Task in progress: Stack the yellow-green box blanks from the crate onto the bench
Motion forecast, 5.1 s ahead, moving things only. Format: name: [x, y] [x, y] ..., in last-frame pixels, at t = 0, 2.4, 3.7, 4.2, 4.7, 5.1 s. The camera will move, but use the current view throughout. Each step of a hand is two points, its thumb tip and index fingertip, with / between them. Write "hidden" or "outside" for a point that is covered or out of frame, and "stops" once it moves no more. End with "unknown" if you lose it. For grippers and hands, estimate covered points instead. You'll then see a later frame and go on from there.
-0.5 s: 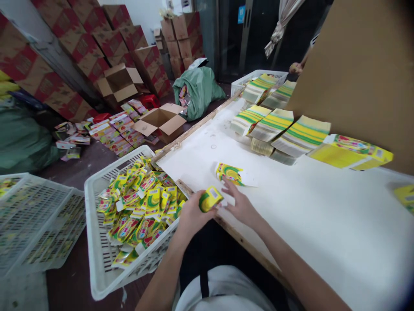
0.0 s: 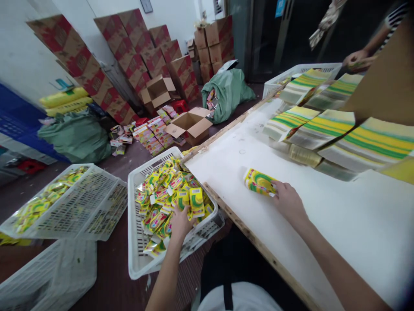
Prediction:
yellow-green box blank: [263, 183] [271, 188] [260, 202] [273, 200] [268, 217] [271, 222]
left hand: [194, 217]/[189, 207] [194, 179]/[191, 171] [241, 193]/[257, 193] [251, 202]/[242, 187] [280, 233]/[268, 201] [277, 236]/[270, 204]
right hand: [278, 195]/[272, 183] [276, 206]/[278, 202] [272, 223]/[266, 208] [292, 211]/[281, 206] [285, 210]/[286, 192] [277, 213]/[268, 201]

